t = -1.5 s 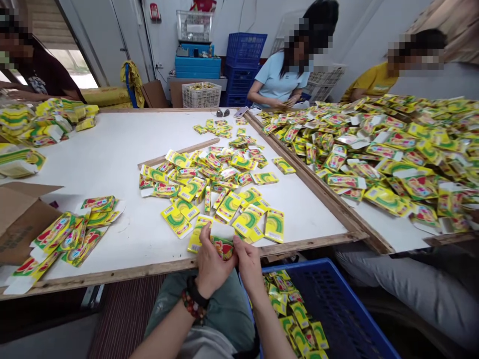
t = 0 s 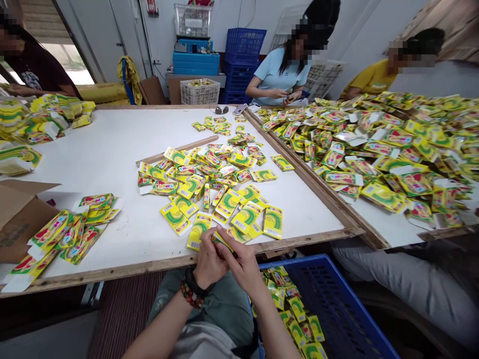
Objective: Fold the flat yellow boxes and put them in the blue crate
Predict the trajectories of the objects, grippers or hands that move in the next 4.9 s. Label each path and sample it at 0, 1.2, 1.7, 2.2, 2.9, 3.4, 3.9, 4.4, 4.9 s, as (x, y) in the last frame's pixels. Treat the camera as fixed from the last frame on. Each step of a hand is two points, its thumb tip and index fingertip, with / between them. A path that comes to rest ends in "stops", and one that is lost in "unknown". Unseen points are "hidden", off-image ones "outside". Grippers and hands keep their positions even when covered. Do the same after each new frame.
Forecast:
yellow printed box: (198, 231) (216, 234) (219, 242) (221, 236) hidden hidden hidden hidden hidden
yellow printed box: (273, 222) (273, 222) (273, 222) (273, 222) (271, 217) (226, 243) (221, 251) (221, 249) (219, 264)
left hand: (228, 248)/(215, 232) (218, 241)/(216, 223) (225, 244)/(218, 229) (225, 242)/(216, 224) (165, 222)/(167, 223) (235, 253)/(220, 218) (234, 261)/(215, 227) (231, 261)/(217, 230) (216, 265)/(210, 222)
right hand: (221, 246)/(215, 227) (217, 228)/(216, 207) (221, 234)/(214, 219) (213, 235)/(209, 223) (266, 218)/(285, 210) (237, 243)/(222, 229) (220, 242)/(215, 232) (220, 237)/(213, 227) (222, 248)/(219, 233)

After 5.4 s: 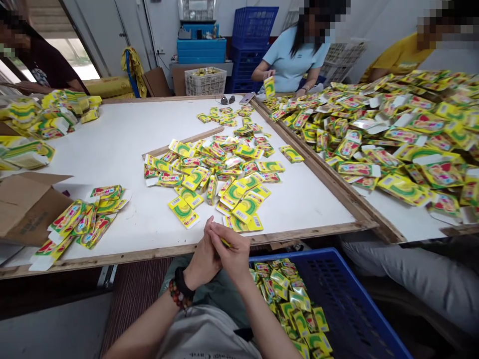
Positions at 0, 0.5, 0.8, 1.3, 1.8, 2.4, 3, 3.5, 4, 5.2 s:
yellow printed box: (183, 211) (182, 211) (209, 238) (220, 234) (219, 241) (224, 247) hidden hidden hidden hidden
yellow printed box: (189, 195) (189, 195) (189, 195) (189, 195) (189, 195) (189, 195) (194, 206) (214, 231) (223, 236) hidden
left hand: (225, 251)/(212, 218) (193, 228)/(192, 207) (200, 224)/(206, 227) (227, 242)/(208, 212) (229, 245)/(216, 221) (228, 252)/(228, 228) (184, 218)/(194, 198) (226, 232)/(204, 209) (231, 241)/(223, 224) (232, 234)/(236, 227)
right hand: (213, 233)/(205, 227) (270, 257)/(276, 238) (206, 243)/(207, 214) (235, 224)/(218, 215) (215, 237)/(211, 227) (227, 244)/(221, 232) (191, 219)/(195, 195) (221, 223)/(209, 214) (218, 239)/(214, 224) (249, 195)/(261, 188)

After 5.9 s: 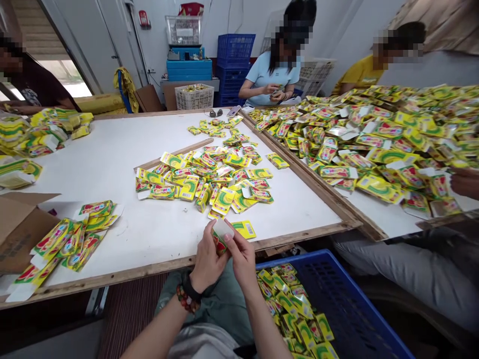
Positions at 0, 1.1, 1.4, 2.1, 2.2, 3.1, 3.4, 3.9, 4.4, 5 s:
yellow printed box: (222, 237) (234, 263) hidden hidden hidden hidden hidden hidden hidden hidden
yellow printed box: hidden hidden hidden (227, 236) (223, 243) (225, 251) (226, 250) (220, 248) (225, 256) hidden
left hand: (226, 244)/(215, 222) (235, 265)/(223, 229) (230, 249)/(231, 238) (233, 241)/(214, 221) (233, 243)/(210, 223) (231, 257)/(221, 242) (233, 254)/(226, 232) (230, 251)/(224, 237) (235, 259)/(226, 236) (211, 239)/(207, 224)
right hand: (226, 233)/(223, 219) (243, 256)/(234, 243) (270, 228)/(266, 211) (226, 235)/(229, 229) (229, 234)/(228, 243) (222, 246)/(216, 225) (219, 250)/(215, 236) (217, 250)/(210, 232) (220, 242)/(217, 233) (254, 253)/(259, 239)

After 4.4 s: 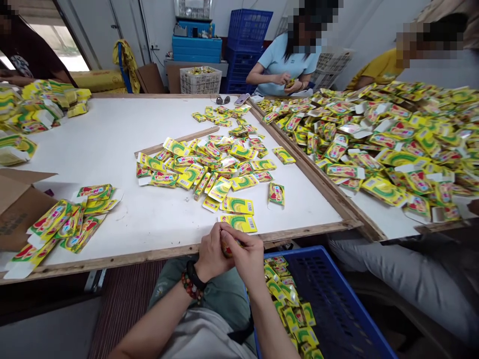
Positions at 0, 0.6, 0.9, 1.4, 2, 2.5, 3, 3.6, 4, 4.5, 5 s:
yellow printed box: (239, 224) (239, 224) (238, 217) (228, 233) (230, 235) (226, 237) hidden hidden hidden hidden hidden
yellow printed box: (276, 194) (276, 194) (276, 194) (276, 194) (276, 194) (276, 194) (276, 194) (241, 236) (221, 236) (225, 237) (228, 242)
left hand: (236, 251)/(228, 228) (213, 229)/(210, 215) (229, 231)/(232, 204) (235, 241)/(220, 215) (233, 245)/(220, 219) (229, 244)/(222, 228) (229, 237)/(230, 226) (246, 244)/(243, 208) (229, 238)/(220, 225) (231, 238)/(226, 222) (237, 250)/(230, 221)
right hand: (224, 233)/(220, 224) (255, 246)/(260, 233) (230, 227)/(233, 209) (237, 225)/(217, 223) (221, 240)/(219, 225) (215, 238)/(211, 219) (276, 211)/(288, 199) (241, 243)/(250, 206) (223, 232)/(220, 216) (225, 229)/(223, 216) (239, 245)/(228, 228)

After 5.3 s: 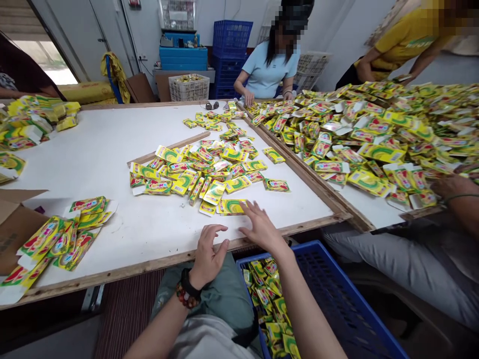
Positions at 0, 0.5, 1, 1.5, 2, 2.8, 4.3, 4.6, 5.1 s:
yellow printed box: (233, 206) (221, 232) (223, 240) (227, 243) (229, 244) hidden hidden hidden hidden
yellow printed box: hidden hidden hidden hidden hidden (249, 194) (229, 240) (230, 241) hidden
left hand: (226, 240)/(227, 231) (234, 241)/(215, 214) (231, 246)/(218, 223) (233, 249)/(222, 226) (234, 251)/(226, 226) (238, 249)/(233, 228) (239, 249)/(225, 223) (235, 244)/(230, 225) (215, 235)/(217, 221)
right hand: (242, 228)/(240, 203) (230, 244)/(219, 215) (228, 241)/(219, 227) (230, 240)/(227, 221) (221, 245)/(217, 230) (263, 236)/(270, 224) (231, 231)/(226, 221) (220, 239)/(216, 224) (230, 219)/(227, 200)

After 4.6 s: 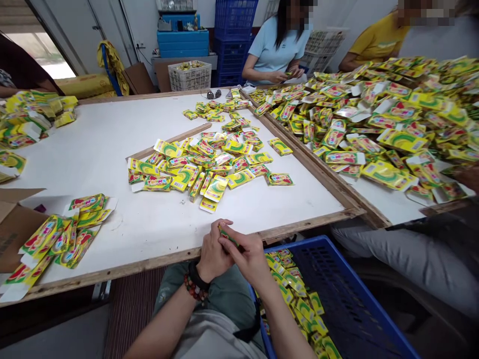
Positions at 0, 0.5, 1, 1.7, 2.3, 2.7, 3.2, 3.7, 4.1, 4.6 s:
yellow printed box: (209, 205) (209, 205) (224, 232) (225, 236) hidden hidden hidden hidden hidden hidden
yellow printed box: (216, 188) (216, 188) (216, 188) (216, 188) (209, 198) (220, 238) (221, 249) (220, 240) hidden hidden
left hand: (235, 242)/(230, 223) (214, 234)/(216, 219) (232, 236)/(213, 213) (233, 241)/(225, 223) (201, 230)/(200, 213) (228, 239)/(215, 214) (233, 247)/(220, 226) (230, 242)/(221, 233) (237, 254)/(232, 233) (224, 232)/(229, 226)
right hand: (219, 238)/(214, 222) (231, 215)/(227, 195) (223, 228)/(218, 220) (214, 236)/(209, 223) (212, 215)/(206, 198) (230, 230)/(222, 215) (219, 246)/(214, 232) (214, 241)/(208, 223) (265, 230)/(268, 215) (251, 173)/(246, 174)

